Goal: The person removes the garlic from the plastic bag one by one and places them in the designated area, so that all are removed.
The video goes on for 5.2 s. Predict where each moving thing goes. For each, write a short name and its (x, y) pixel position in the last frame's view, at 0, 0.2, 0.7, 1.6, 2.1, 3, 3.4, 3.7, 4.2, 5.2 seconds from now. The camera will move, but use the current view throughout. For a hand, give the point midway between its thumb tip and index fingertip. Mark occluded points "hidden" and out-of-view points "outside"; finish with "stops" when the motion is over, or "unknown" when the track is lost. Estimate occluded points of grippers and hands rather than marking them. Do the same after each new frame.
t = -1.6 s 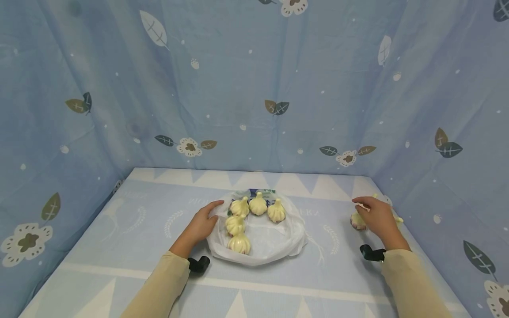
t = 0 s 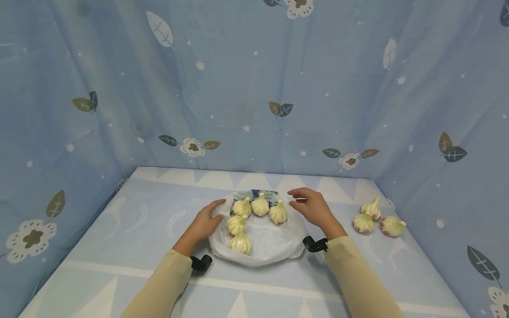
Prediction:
garlic bulb: (278, 214) (278, 214) (278, 215) (277, 216) (275, 215) (292, 213) (311, 213) (324, 214) (344, 219) (381, 233)
right hand: (287, 199) (279, 200) (274, 203) (274, 206) (272, 206) (292, 204) (312, 204) (326, 205) (346, 209) (384, 224)

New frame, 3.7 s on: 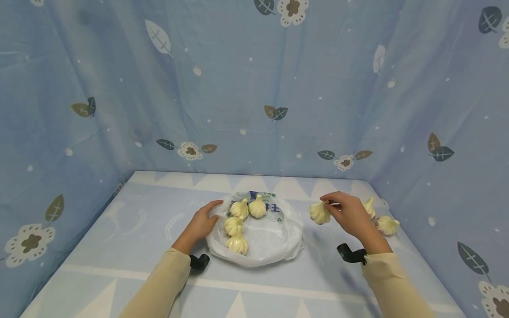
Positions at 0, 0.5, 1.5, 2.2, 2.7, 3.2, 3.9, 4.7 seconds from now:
garlic bulb: (320, 213) (339, 217) (374, 231) (380, 236) (375, 237) stops
right hand: (321, 204) (340, 208) (378, 222) (385, 228) (381, 228) (381, 226) (362, 216) (304, 209)

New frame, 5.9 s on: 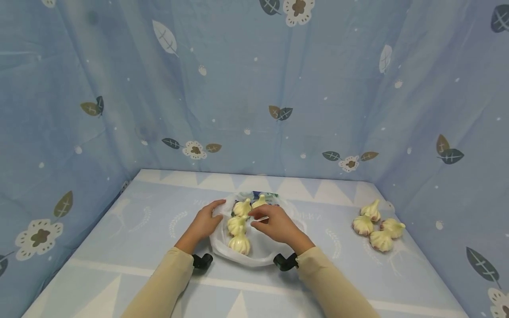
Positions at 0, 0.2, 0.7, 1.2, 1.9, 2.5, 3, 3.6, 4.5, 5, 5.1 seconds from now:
garlic bulb: (239, 245) (239, 245) (239, 245) (240, 244) (260, 227) (286, 212) (302, 205) (314, 200) (334, 196) (342, 199) (343, 200)
right hand: (247, 221) (241, 225) (235, 233) (239, 234) (261, 216) (288, 203) (306, 198) (319, 192) (336, 188) (345, 190) (345, 191)

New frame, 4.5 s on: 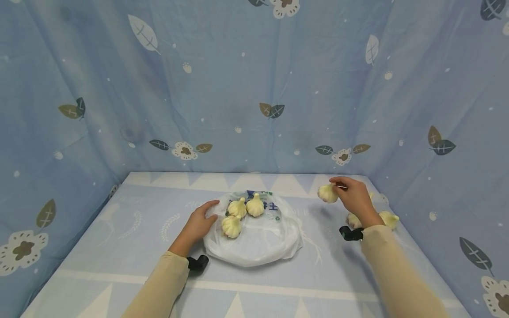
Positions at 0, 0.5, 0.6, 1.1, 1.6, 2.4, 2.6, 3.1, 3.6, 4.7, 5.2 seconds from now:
garlic bulb: (328, 193) (336, 195) (337, 196) (343, 199) stops
right hand: (330, 184) (339, 186) (339, 186) (345, 190) (347, 193) (342, 197) (341, 197) (335, 194) (313, 190) (268, 192) (256, 194)

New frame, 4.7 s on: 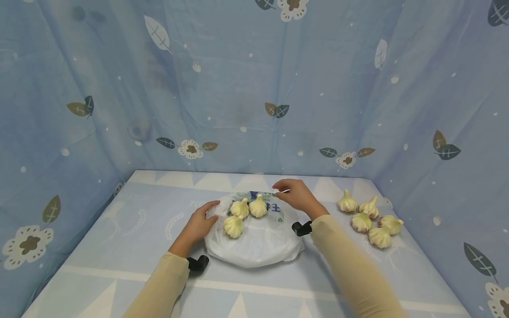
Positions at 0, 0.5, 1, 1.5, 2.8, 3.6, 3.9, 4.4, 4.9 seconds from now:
garlic bulb: (258, 207) (258, 207) (258, 209) (257, 209) (269, 205) (294, 207) (305, 211) (322, 219) (334, 223)
right hand: (272, 192) (260, 194) (254, 197) (254, 200) (268, 195) (294, 197) (306, 201) (323, 209) (337, 213)

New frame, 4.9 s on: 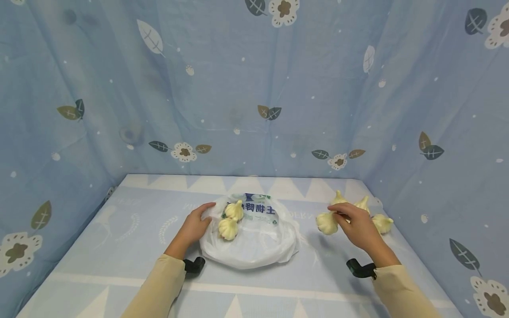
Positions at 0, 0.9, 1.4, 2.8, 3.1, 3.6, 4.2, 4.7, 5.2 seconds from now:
garlic bulb: (327, 223) (349, 224) (368, 220) (395, 234) (395, 237) (392, 241) (390, 242) (390, 242) hidden
right hand: (329, 213) (354, 215) (375, 210) (403, 223) (403, 227) (400, 230) (400, 230) (388, 221) (359, 212)

